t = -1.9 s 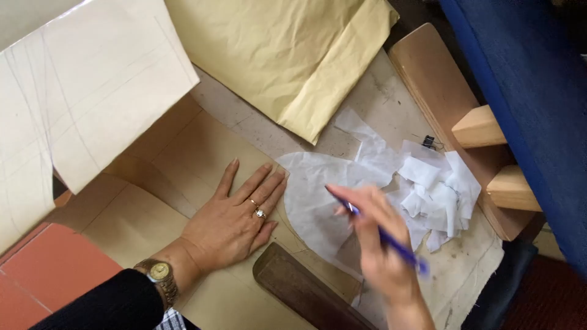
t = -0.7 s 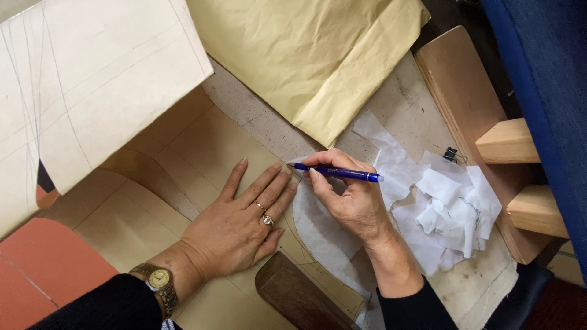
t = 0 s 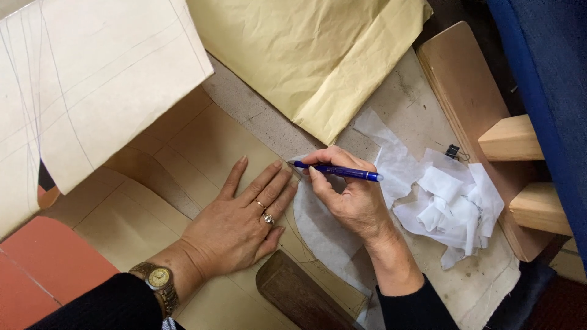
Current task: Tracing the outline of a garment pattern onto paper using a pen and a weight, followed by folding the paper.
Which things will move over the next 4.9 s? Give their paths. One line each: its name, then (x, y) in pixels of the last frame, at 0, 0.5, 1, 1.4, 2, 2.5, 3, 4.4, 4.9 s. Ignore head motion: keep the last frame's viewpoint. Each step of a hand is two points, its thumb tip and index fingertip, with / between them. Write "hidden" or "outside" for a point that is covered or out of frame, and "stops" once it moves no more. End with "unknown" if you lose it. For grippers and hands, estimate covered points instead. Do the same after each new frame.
blue pen: (336, 171) (339, 170) (337, 170) (339, 171) (341, 174) (341, 175) (340, 174) (350, 178) (348, 181)
right hand: (311, 169)/(301, 162) (313, 169)/(304, 161) (311, 170)/(302, 161) (314, 171)/(306, 165) (316, 174)/(308, 168) (318, 175)/(309, 170) (315, 173)/(308, 169) (325, 178)/(318, 175) (322, 179)/(315, 175)

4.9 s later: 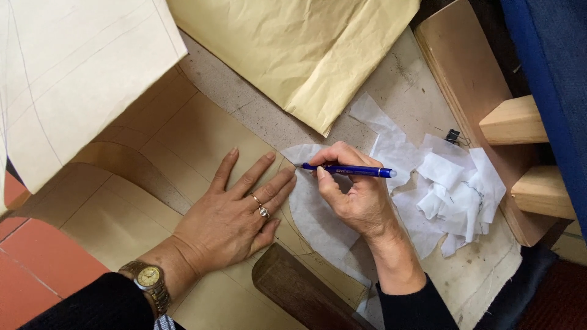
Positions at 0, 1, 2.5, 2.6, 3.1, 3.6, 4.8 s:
blue pen: (347, 170) (348, 171) (341, 180) (339, 180) (340, 178) (342, 178) (346, 173)
right hand: (320, 169)/(312, 165) (323, 171)/(315, 168) (314, 182)/(311, 177) (314, 182)/(311, 177) (314, 181)/(310, 178) (315, 178)/(311, 175) (319, 174)/(315, 171)

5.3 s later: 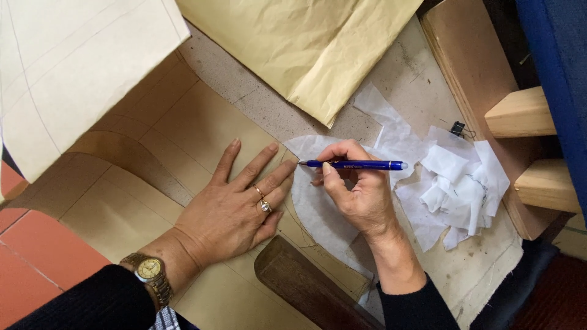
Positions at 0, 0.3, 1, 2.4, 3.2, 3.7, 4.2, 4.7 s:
blue pen: (353, 164) (353, 163) (352, 165) (344, 196) (343, 194) (342, 197) (350, 206) (340, 217)
right hand: (324, 165)/(321, 160) (325, 164)/(321, 159) (324, 166)/(320, 161) (318, 190)/(312, 183) (317, 189)/(312, 183) (313, 192)/(310, 186) (321, 200)/(317, 194) (319, 210)/(310, 198)

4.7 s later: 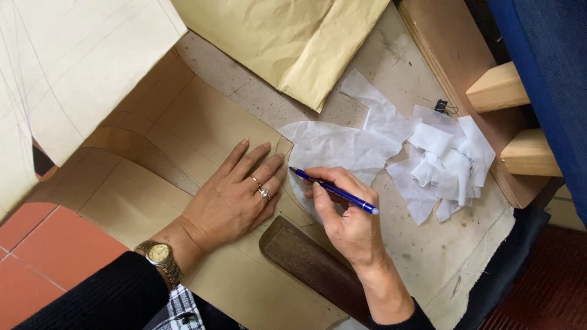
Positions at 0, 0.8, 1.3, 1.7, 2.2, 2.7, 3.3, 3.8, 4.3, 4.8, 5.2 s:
left hand: (282, 197)/(288, 166) (280, 200)/(285, 173) (280, 202)/(284, 176) (280, 203)/(285, 177) (280, 202)/(284, 177) (280, 201)/(283, 177) (267, 201)/(287, 181) (266, 208)/(286, 192) stops
right hand: (314, 185)/(306, 176) (314, 184)/(305, 176) (315, 185)/(305, 178) (316, 186)/(305, 181) (315, 188)/(306, 182) (315, 189)/(306, 186) (321, 194)/(317, 189) (315, 196)/(310, 187) (315, 196)/(310, 192) (319, 198)/(312, 193) (320, 198)/(314, 194)

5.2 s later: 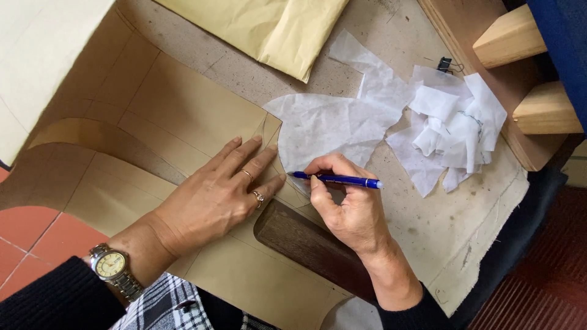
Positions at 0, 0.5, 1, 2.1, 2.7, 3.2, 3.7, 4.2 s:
blue pen: (335, 179) (335, 179) (340, 181) (339, 186) (341, 186) stops
right hand: (314, 179)/(308, 175) (314, 179)/(308, 175) (318, 181)/(313, 177) (318, 186)/(311, 179) (320, 187)/(315, 183) stops

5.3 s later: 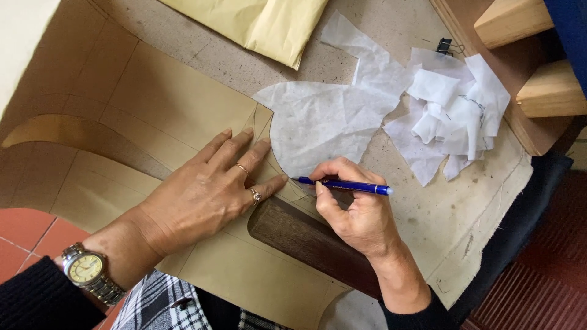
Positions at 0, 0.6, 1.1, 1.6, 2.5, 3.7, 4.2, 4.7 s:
blue pen: (342, 185) (355, 207) (343, 220) (342, 221) (348, 218) (355, 204) (357, 204) (367, 198)
left hand: (254, 193)/(282, 180) (250, 195)/(283, 178) (253, 193)/(285, 178) (290, 214)/(293, 189) (341, 246)/(309, 197) (339, 246)/(307, 198) (338, 245)/(308, 200) (339, 247)/(304, 203)
right hand: (320, 185)/(314, 181) (347, 229)/(319, 201) (333, 221)/(320, 211) (346, 217)/(313, 197) (335, 223)/(320, 202) (336, 201)/(323, 192) (338, 200)/(325, 194) (348, 192)/(332, 180)

